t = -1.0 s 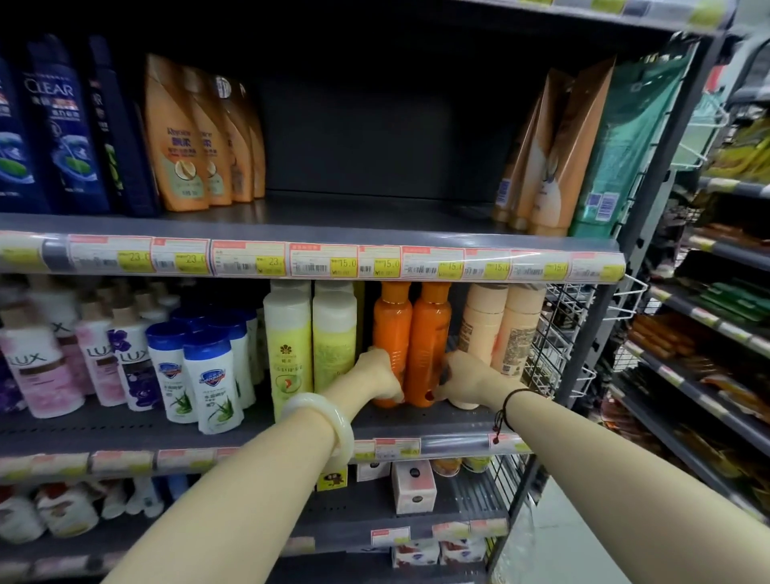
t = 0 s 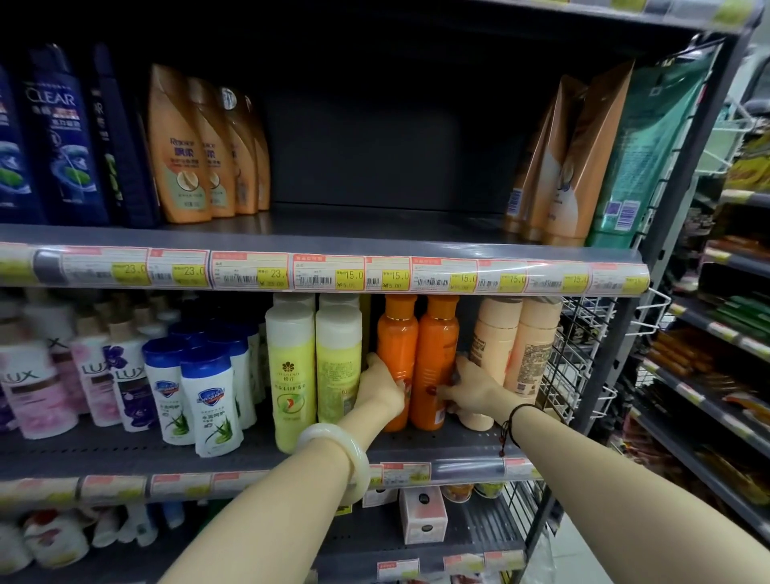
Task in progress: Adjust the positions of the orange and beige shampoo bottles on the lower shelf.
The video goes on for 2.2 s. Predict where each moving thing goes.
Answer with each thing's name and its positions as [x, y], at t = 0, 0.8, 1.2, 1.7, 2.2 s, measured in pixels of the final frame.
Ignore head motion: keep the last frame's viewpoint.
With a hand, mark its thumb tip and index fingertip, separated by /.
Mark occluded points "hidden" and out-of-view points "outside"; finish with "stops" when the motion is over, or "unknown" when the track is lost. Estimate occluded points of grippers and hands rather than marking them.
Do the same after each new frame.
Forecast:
left hand: [398, 379]/[378, 361] [484, 400]/[470, 383] [500, 393]/[472, 354] [497, 375]/[469, 353] [485, 377]/[469, 361]
right hand: [431, 390]/[447, 360] [504, 409]/[510, 393] [520, 399]/[533, 380] [512, 388]/[525, 363] [507, 387]/[525, 392]

